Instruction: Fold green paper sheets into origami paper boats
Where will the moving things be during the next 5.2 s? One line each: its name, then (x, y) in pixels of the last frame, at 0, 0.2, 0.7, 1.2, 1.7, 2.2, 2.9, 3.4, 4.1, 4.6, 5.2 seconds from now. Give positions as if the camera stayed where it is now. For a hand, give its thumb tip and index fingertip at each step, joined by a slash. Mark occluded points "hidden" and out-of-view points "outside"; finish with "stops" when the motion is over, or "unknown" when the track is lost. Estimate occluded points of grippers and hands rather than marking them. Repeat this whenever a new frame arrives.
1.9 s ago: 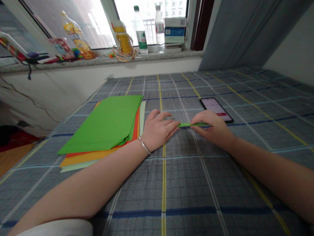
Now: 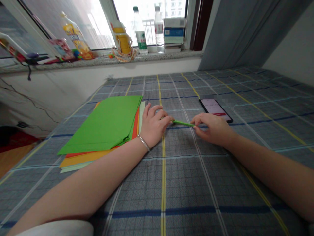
green folded paper boat: (182, 123) (178, 124) (173, 119) (174, 116) (177, 118) (178, 118) (181, 120) (181, 125) (183, 124) (182, 128) (182, 130)
left hand: (171, 121)/(174, 120) (174, 123)/(176, 123) (175, 122)/(165, 101) (177, 122)/(176, 109) (178, 123)/(177, 112) (180, 125)/(177, 110) (184, 127)/(182, 109) (175, 129)/(183, 112) (178, 125)/(181, 113) (174, 132)/(182, 117) (171, 134)/(184, 121)
right hand: (195, 127)/(196, 128) (189, 131)/(192, 132) (183, 130)/(186, 130) (184, 131)/(186, 130) (185, 134)/(185, 127) (183, 129)/(182, 118) (181, 128)/(181, 116) (184, 124)/(180, 116) (187, 122)/(181, 117) (189, 122)/(181, 119) (190, 124)/(181, 122)

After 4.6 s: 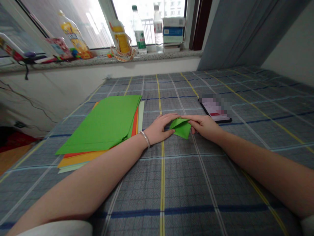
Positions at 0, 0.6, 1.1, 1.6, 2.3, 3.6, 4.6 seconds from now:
left hand: (173, 131)/(181, 117) (171, 133)/(183, 121) (167, 134)/(182, 125) (166, 136)/(181, 127) (178, 137)/(180, 129) (179, 133)/(174, 121) (176, 118)/(176, 127)
right hand: (188, 122)/(180, 118) (189, 124)/(181, 121) (187, 126)/(183, 126) (184, 135)/(179, 125) (184, 137)/(180, 125) (184, 136)/(191, 125) (179, 129)/(177, 129)

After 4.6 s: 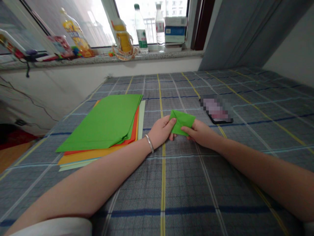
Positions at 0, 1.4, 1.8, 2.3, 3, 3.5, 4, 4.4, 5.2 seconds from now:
green folded paper boat: (182, 123) (181, 132) (179, 128) (178, 119) (180, 119) (180, 121) (178, 124) (178, 124) (181, 114)
left hand: (177, 118)/(177, 127) (178, 119)/(173, 128) (174, 117)/(171, 124) (178, 121)/(177, 119) (173, 115)/(173, 117) (178, 120)/(178, 120) (183, 125)/(183, 125) (181, 125)/(183, 127) (178, 120)/(178, 122)
right hand: (180, 129)/(179, 129) (181, 123)/(184, 132) (178, 131)/(181, 134) (179, 131)/(181, 132) (181, 129)/(182, 128) (185, 123)/(183, 119) (184, 126)/(184, 127) (185, 126)/(184, 127) (188, 122)/(186, 122)

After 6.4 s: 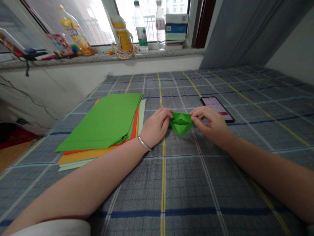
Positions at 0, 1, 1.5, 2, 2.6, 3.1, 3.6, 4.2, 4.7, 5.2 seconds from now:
green folded paper boat: (181, 123) (182, 119) (182, 120) (183, 121) (188, 128) (188, 128) (187, 126) (182, 124) (184, 124) (184, 127)
left hand: (167, 118)/(173, 119) (164, 115)/(164, 118) (164, 113)/(163, 117) (166, 114)/(163, 115) (182, 132)/(184, 131) (182, 130)/(183, 131) (179, 127)/(180, 129) (167, 112)/(167, 115) (172, 119)/(172, 117) (176, 125)/(169, 125)
right hand: (193, 118)/(191, 120) (198, 116)/(202, 125) (194, 119)/(199, 121) (196, 113)/(201, 120) (189, 131)/(193, 129) (188, 127)/(191, 130) (189, 127)/(192, 125) (193, 123)/(196, 126) stops

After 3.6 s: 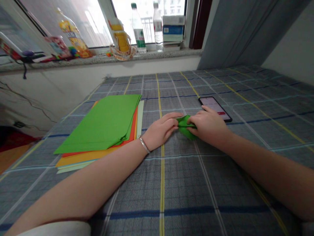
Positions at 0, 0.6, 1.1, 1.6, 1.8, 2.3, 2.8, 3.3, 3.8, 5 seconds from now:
green folded paper boat: (185, 127) (180, 124) (182, 124) (182, 127) (182, 129) stops
left hand: (177, 128)/(178, 129) (165, 113)/(165, 116) (171, 119)/(170, 118) (175, 125)/(167, 125) (175, 128)/(166, 127) (173, 129)/(166, 127) (176, 135)/(169, 125) (171, 138)/(168, 125) (175, 135)/(170, 125) (165, 137)/(172, 125)
right hand: (187, 128)/(190, 125) (191, 123)/(194, 126) (189, 121)/(193, 125) (189, 122)/(194, 126) (189, 125)/(193, 127) (188, 126)/(192, 125) (184, 131)/(191, 124) (185, 132)/(192, 125) (183, 133)/(191, 125) (191, 134)/(192, 125)

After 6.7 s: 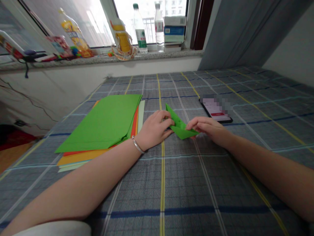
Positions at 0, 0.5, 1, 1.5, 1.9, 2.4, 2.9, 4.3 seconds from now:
green folded paper boat: (181, 127) (182, 129) (181, 135) (182, 138) (183, 138) (184, 138) (183, 135) (181, 124)
left hand: (174, 130)/(172, 125) (175, 133)/(173, 134) (174, 133)/(177, 135) (174, 134)/(176, 138) (173, 134)/(177, 139) (173, 134)/(176, 138) (172, 132)/(176, 137) (163, 125)/(172, 123)
right hand: (194, 124)/(188, 130) (191, 132)/(184, 132) (188, 135)/(183, 136) (190, 135)/(186, 138) (190, 136)/(185, 139) (189, 135)/(186, 139) (190, 134)/(186, 137) (188, 139)/(191, 132)

